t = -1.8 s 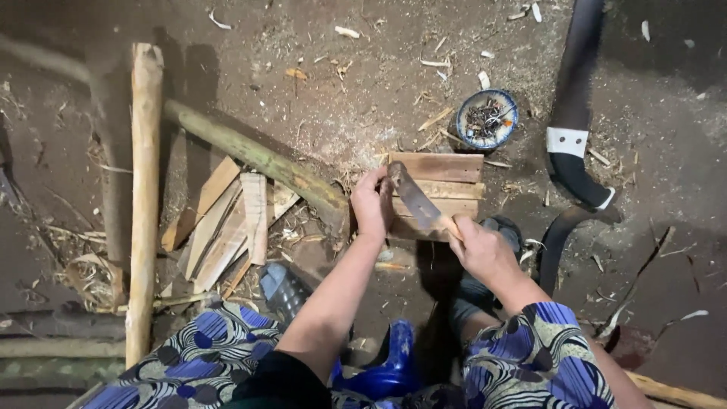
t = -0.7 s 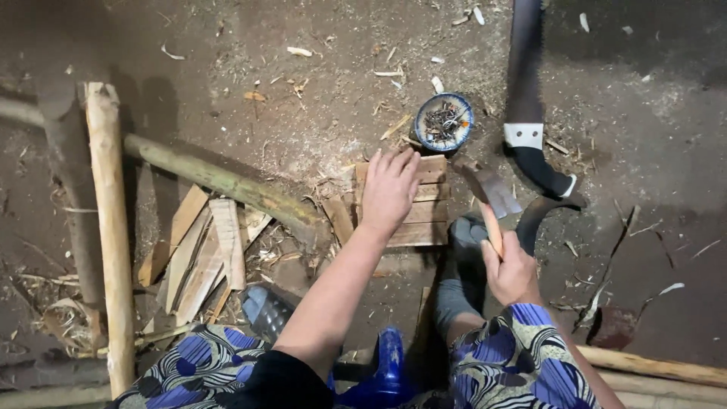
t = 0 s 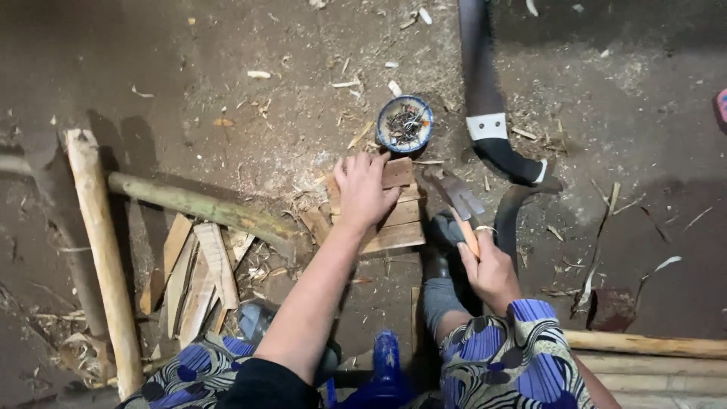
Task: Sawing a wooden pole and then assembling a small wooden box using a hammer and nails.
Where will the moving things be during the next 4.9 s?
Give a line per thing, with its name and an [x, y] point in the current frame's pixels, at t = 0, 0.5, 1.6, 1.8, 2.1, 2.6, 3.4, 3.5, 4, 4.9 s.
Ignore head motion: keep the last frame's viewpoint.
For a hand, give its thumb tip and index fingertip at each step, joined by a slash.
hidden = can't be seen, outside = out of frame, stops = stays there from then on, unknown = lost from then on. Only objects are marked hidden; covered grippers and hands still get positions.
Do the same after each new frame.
small slatted wooden box: [378, 206] [372, 216] [376, 218] [375, 220] [374, 221] [372, 225] [373, 226] [374, 227] [370, 228] [380, 227]
left hand: [397, 190]/[386, 155] [406, 181]/[394, 175] [391, 189]/[392, 179] [389, 188]/[391, 182] [385, 195]/[385, 186] [394, 195]/[384, 199] [394, 194]/[386, 201] [397, 192]/[386, 198] [387, 193]/[387, 192] [393, 194]/[369, 191]
right hand: [460, 248]/[469, 240] [471, 249]/[481, 238] [408, 206]/[413, 178] [406, 209]/[409, 181] [404, 210]/[407, 183] [403, 212]/[405, 190] [403, 214]/[405, 190] [404, 214]/[405, 189] [403, 214]/[402, 188] [463, 236]/[477, 213]

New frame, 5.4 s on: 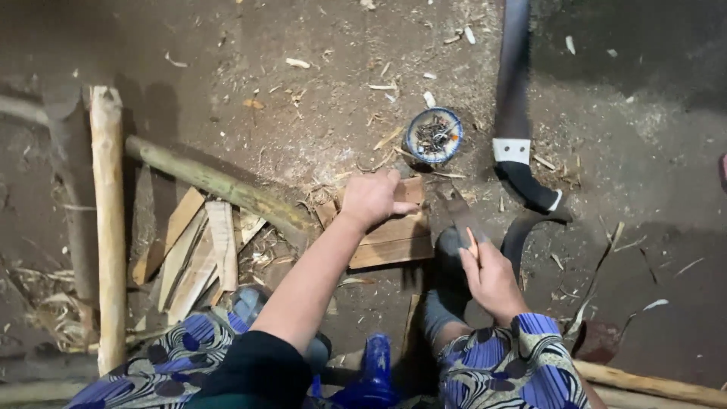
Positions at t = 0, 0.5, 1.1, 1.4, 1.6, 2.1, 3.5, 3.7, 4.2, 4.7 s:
claw hammer with wooden handle: [470, 237] [446, 237] [450, 238] [450, 236] [450, 231] [437, 239] [470, 221] [497, 220] [490, 222] [503, 220]
small slatted wooden box: [386, 224] [386, 224] [387, 221] [388, 220] [388, 222] [389, 220] [392, 228] [391, 230] [405, 228] [397, 228]
left hand: [415, 209]/[389, 185] [410, 208]/[391, 184] [413, 208]/[393, 185] [412, 208]/[393, 184] [413, 206]/[393, 185] [406, 200]/[391, 184] [421, 222]/[397, 195] [418, 223]/[397, 196] [409, 228]/[408, 205] [410, 253]/[410, 240]
right hand: [462, 254]/[468, 240] [447, 249]/[450, 227] [450, 248]/[453, 228] [449, 255]/[454, 229] [451, 246]/[454, 230] [440, 246]/[445, 235] [463, 225]/[459, 232] [482, 224]/[488, 228] [477, 235]/[493, 218] [449, 238]/[439, 207]

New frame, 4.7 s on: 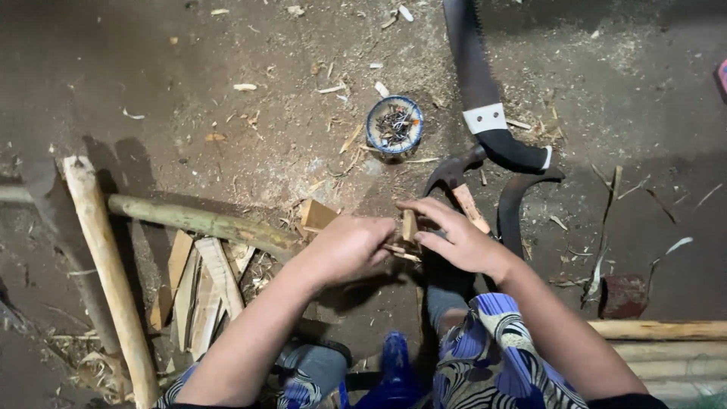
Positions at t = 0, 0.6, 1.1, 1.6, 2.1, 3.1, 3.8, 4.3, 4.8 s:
small slatted wooden box: [366, 233] [374, 221] [376, 218] [389, 209] [385, 212] [370, 231] [368, 224] [378, 215] [391, 229]
left hand: [386, 255]/[384, 241] [345, 231]/[331, 169] [349, 240]/[337, 176] [349, 203]/[347, 183] [348, 205]/[345, 191] [329, 199]/[331, 188] [333, 191]/[328, 184] [363, 232]/[327, 196] [369, 262]/[360, 247]
right hand: [419, 233]/[403, 204] [432, 218]/[421, 184] [425, 235]/[431, 181] [434, 222]/[438, 185] [424, 217]/[431, 189] [406, 223]/[405, 205] [418, 198]/[407, 186] [414, 223]/[428, 195] [437, 229]/[443, 214]

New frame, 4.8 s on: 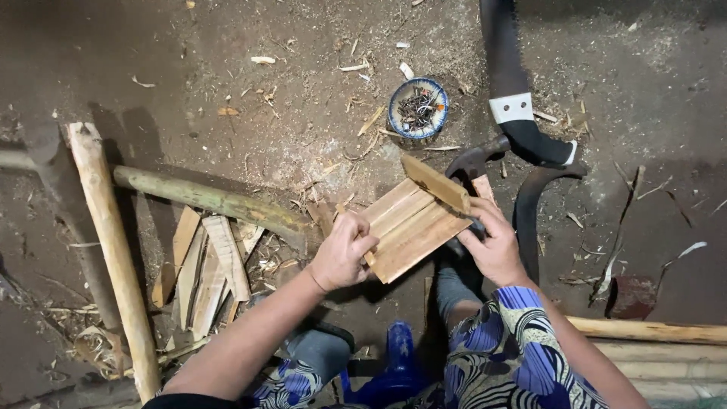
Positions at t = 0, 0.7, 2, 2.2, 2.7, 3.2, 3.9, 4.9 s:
claw hammer with wooden handle: [486, 194] [486, 194] [486, 194] [494, 202] [497, 199] [497, 199] [485, 205] [441, 234]
small slatted wooden box: [407, 224] [394, 224] [389, 211] stops
left hand: [382, 256]/[374, 240] [361, 223]/[351, 185] [409, 172]/[395, 168] [409, 169]/[394, 167] [404, 164]/[394, 163] [396, 169]/[394, 162] [394, 175]/[391, 153] [401, 186]/[391, 154]
right hand: [455, 227]/[462, 212] [445, 206]/[443, 197] [424, 208]/[423, 180] [468, 214]/[476, 187] [449, 208]/[461, 183] [411, 176]/[423, 177] [476, 218]/[496, 196] [439, 243]/[442, 217]

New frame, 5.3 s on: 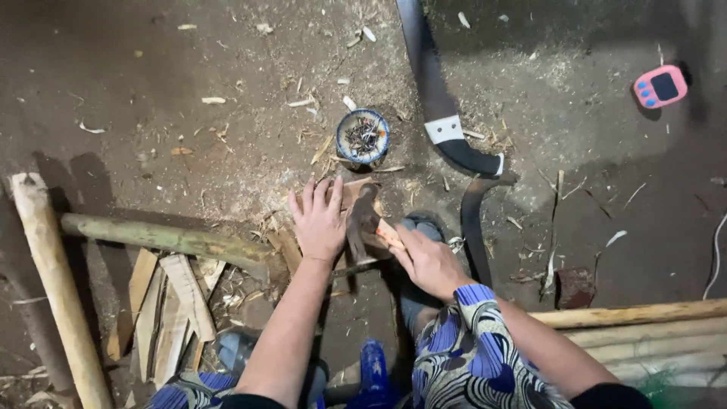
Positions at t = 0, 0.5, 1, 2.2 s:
claw hammer with wooden handle: [390, 235] [376, 252] [374, 257] [402, 253]
left hand: [353, 207]/[341, 179] [350, 207]/[341, 180] [347, 203]/[342, 179] [318, 241]/[282, 199]
right hand: [393, 252]/[394, 228] [391, 265]/[386, 239] [389, 267]/[385, 241] [416, 268]/[415, 278]

